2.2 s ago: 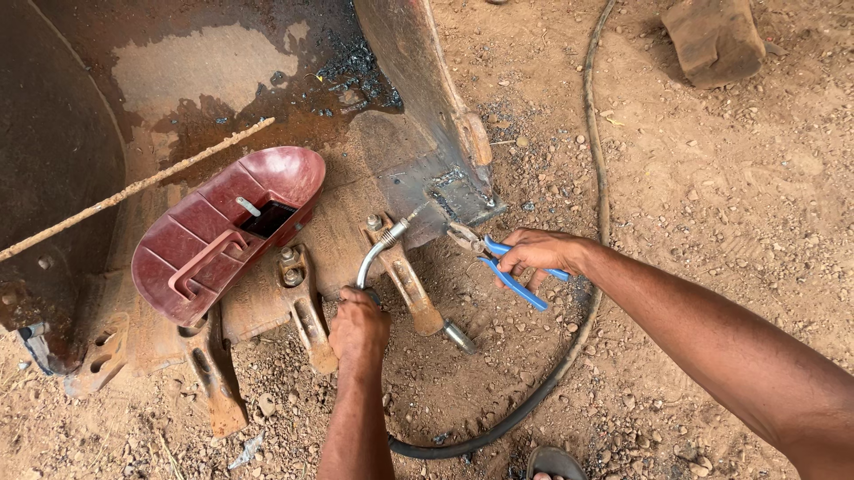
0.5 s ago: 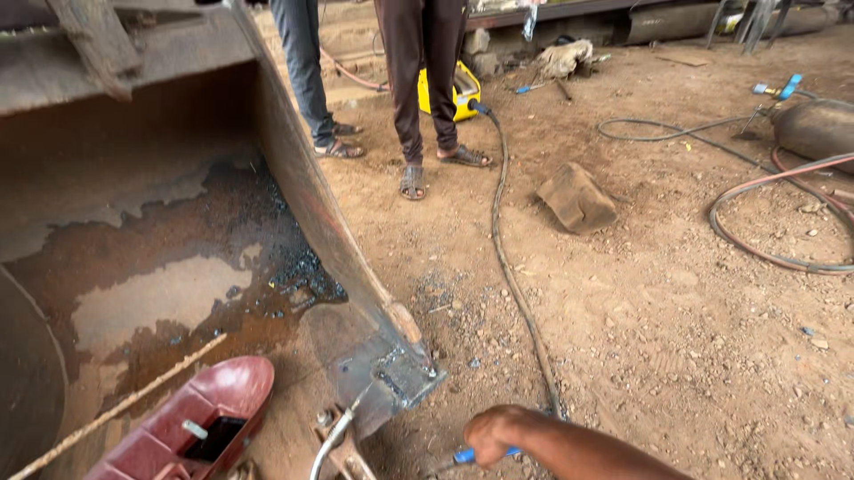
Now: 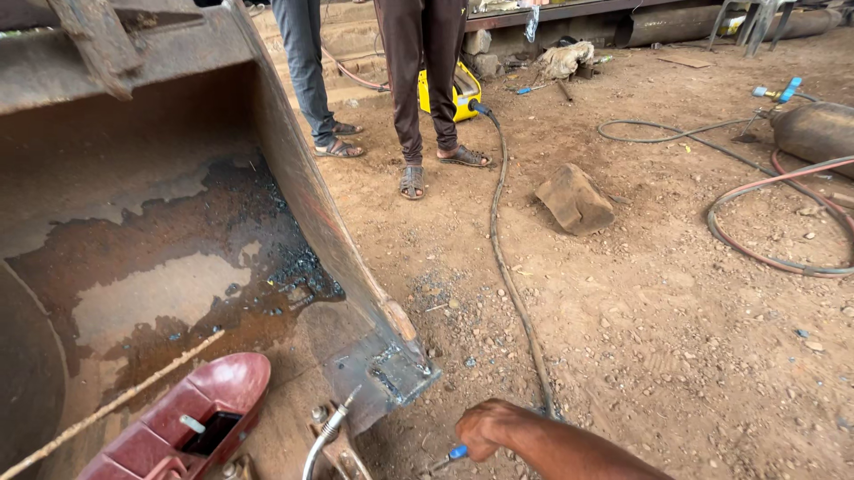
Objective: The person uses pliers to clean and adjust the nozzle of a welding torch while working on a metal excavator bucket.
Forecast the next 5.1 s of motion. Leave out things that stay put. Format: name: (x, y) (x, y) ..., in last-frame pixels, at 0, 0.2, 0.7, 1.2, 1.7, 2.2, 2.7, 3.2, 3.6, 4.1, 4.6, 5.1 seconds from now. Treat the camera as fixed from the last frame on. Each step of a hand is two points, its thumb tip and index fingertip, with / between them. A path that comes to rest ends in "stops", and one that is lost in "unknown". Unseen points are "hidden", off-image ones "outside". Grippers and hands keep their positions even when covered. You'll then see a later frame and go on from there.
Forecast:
blue-handled pliers: (459, 453) (458, 458) (480, 456) (486, 441) (471, 420) (463, 411) (482, 438) (487, 445) (487, 446) (488, 446) (488, 449) (449, 411)
right hand: (485, 450)/(490, 449) (468, 457)/(475, 454) (501, 432)/(492, 445) (519, 426)/(521, 432) (482, 436)/(478, 436) (471, 428)/(462, 423) (495, 452)/(493, 451) (505, 454)/(504, 445) (506, 456)/(510, 451) (507, 455)/(506, 451) (509, 457)/(509, 454) (462, 431)/(461, 433)

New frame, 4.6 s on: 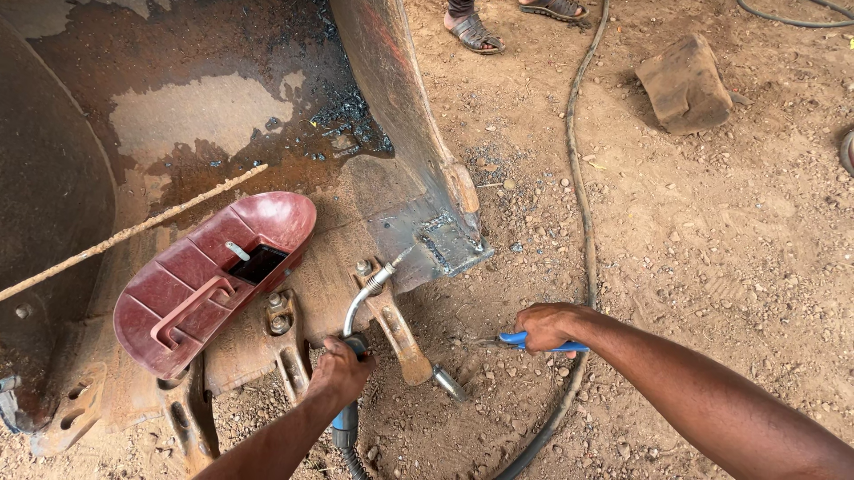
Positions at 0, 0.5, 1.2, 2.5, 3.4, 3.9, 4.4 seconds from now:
MIG welding torch with blue handle: (348, 332) (355, 324) outside outside outside stops
blue-handled pliers: (514, 340) (487, 298) (446, 346) (438, 398) (439, 407) (452, 416) (456, 423)
left hand: (370, 357)/(337, 346) (380, 353)/(369, 351) outside outside outside outside outside
right hand: (534, 352)/(534, 349) (497, 321)/(494, 322) (467, 326)/(429, 289) (465, 370)/(400, 319) (445, 371)/(398, 340) (455, 377)/(415, 347) (476, 388)/(435, 371)

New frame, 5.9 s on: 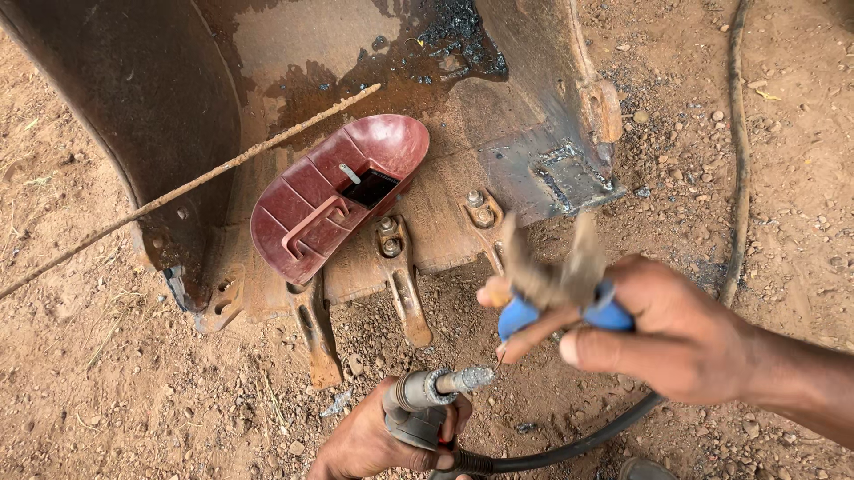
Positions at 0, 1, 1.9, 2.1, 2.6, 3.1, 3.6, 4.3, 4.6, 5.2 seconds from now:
MIG welding torch with blue handle: (414, 404) (415, 407) (419, 399) (401, 395) (397, 394) (404, 390) (412, 400) (405, 397) (408, 405) (399, 401)
blue-handled pliers: (560, 300) (548, 330) (532, 320) (535, 310) (599, 225) (587, 250) (543, 315) (529, 309) (529, 316) (515, 309)
left hand: (448, 473)/(448, 439) (445, 469)/(449, 441) (456, 467)/(452, 445) (450, 461)/(442, 428) (447, 456)/(441, 426) (448, 457)/(442, 427) (450, 457)/(452, 435) (450, 461)/(447, 433) (447, 454)/(447, 416) (450, 462)/(443, 435)
right hand: (572, 357)/(527, 343) (579, 314)/(526, 256) (532, 327)/(500, 294) (527, 336)/(496, 328) (586, 269)/(521, 238) (586, 288)/(543, 204) (587, 309)/(516, 235) (548, 278)/(527, 234) (546, 285)/(510, 233) (523, 296)/(498, 242)

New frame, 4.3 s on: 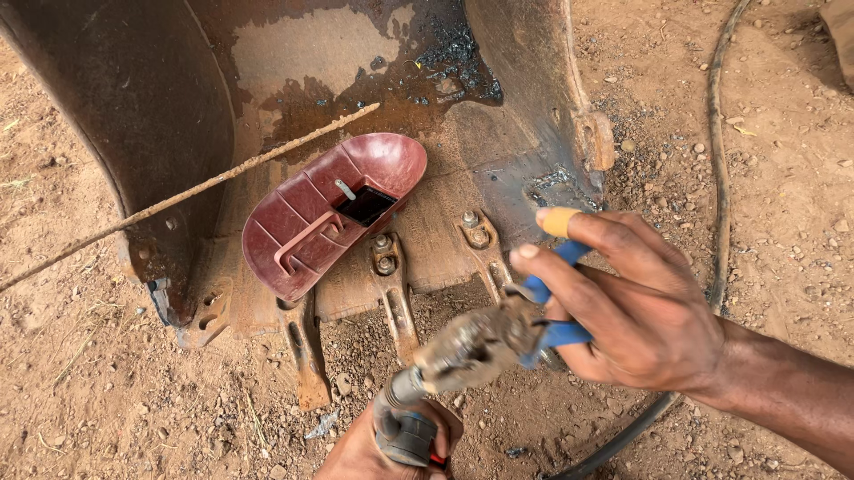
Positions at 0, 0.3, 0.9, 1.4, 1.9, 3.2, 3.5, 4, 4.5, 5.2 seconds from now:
MIG welding torch with blue handle: (395, 413) (398, 422) (390, 417) (387, 406) (400, 379) (409, 405) (416, 411) (424, 429) (434, 431) (434, 435)
blue-handled pliers: (527, 324) (528, 330) (515, 323) (510, 304) (467, 211) (557, 276) (579, 325) (651, 355) (689, 370) (703, 385)
left hand: (440, 479)/(437, 451) (437, 472)/(437, 433) outside/(433, 452) (452, 467)/(439, 437) (471, 426)/(459, 403) (467, 459)/(462, 437) (466, 459)/(461, 433) (462, 460)/(466, 435) (464, 467)/(473, 434) (467, 470)/(476, 428)
right hand: (544, 294)/(527, 252) (540, 301)/(514, 250) (519, 311)/(503, 258) (508, 293)/(510, 231) (474, 227)/(476, 165) (570, 296)/(532, 223) (610, 344)/(549, 299) (691, 379)/(611, 314) (733, 399)/(634, 324) (745, 404)/(647, 337)

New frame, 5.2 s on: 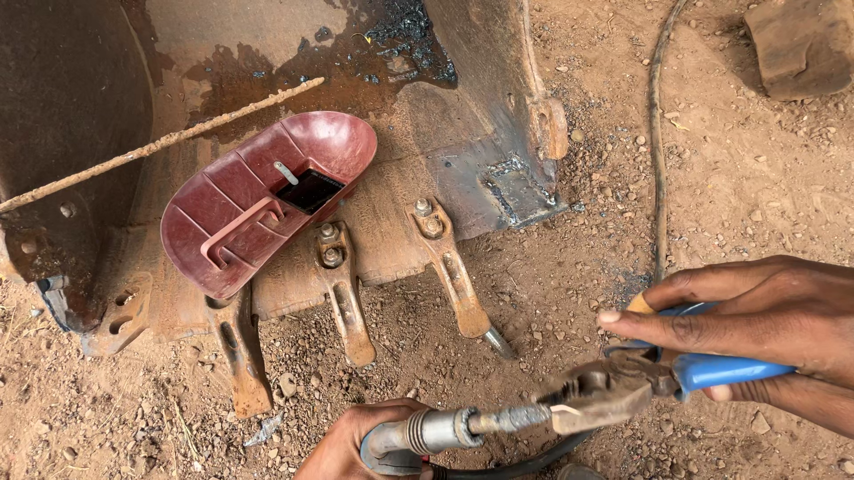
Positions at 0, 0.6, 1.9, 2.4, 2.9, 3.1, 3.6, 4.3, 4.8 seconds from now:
blue-handled pliers: (660, 373) (679, 392) (656, 363) (661, 363) (666, 363) (671, 363) (672, 364) (593, 375) (600, 355)
left hand: (429, 477)/(437, 430) outside/(433, 440) outside/(437, 438) outside/(437, 439) outside/(438, 443) (430, 474)/(442, 444) (427, 459)/(443, 450) (380, 405)/(427, 455) (383, 397)/(425, 442)
right hand: (696, 389)/(609, 329) (688, 409)/(619, 356) (674, 376)/(621, 290) (684, 378)/(630, 292) (693, 374)/(633, 293) (684, 367)/(641, 294) (700, 360)/(677, 283) (636, 376)/(604, 363) (640, 392)/(617, 389)

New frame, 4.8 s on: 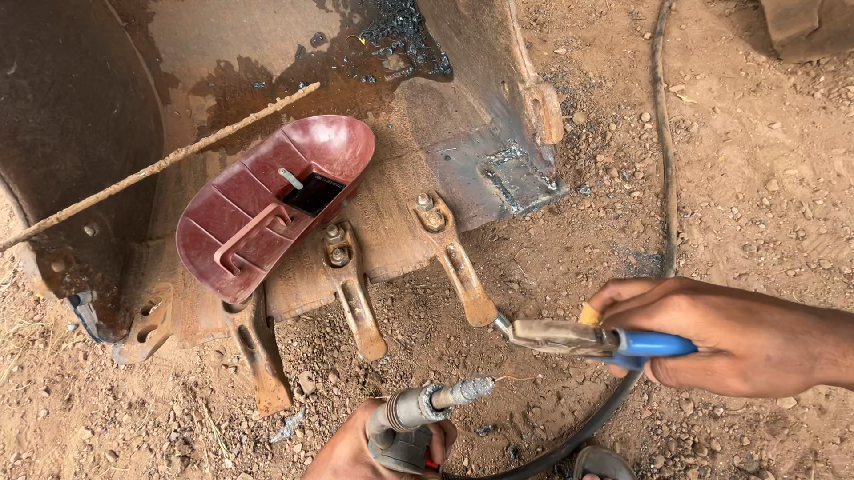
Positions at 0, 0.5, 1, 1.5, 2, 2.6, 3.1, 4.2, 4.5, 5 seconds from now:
MIG welding torch with blue handle: (395, 424) (389, 415) (389, 417) (402, 420) (396, 410) (399, 427) (397, 416) (421, 349) (403, 356) (386, 357)
blue-handled pliers: (607, 344) (622, 365) (674, 397) (667, 415) (669, 427) (625, 413) (618, 408) (675, 401) (597, 390) (561, 379)
left hand: (391, 393)/(433, 436) (433, 477)/(427, 452) outside/(427, 458) outside/(439, 459) (442, 466)/(437, 448) (443, 479)/(435, 460) (449, 473)/(440, 450) (463, 383)/(455, 365) (447, 392)/(441, 376) (432, 393)/(427, 375)
right hand: (650, 380)/(626, 377) (678, 407)/(607, 374) (731, 479)/(613, 439) outside/(610, 450) outside/(617, 441) (672, 459)/(617, 413) (660, 453)/(604, 415) (680, 420)/(663, 412) (601, 395)/(582, 393) (562, 388)/(555, 395)

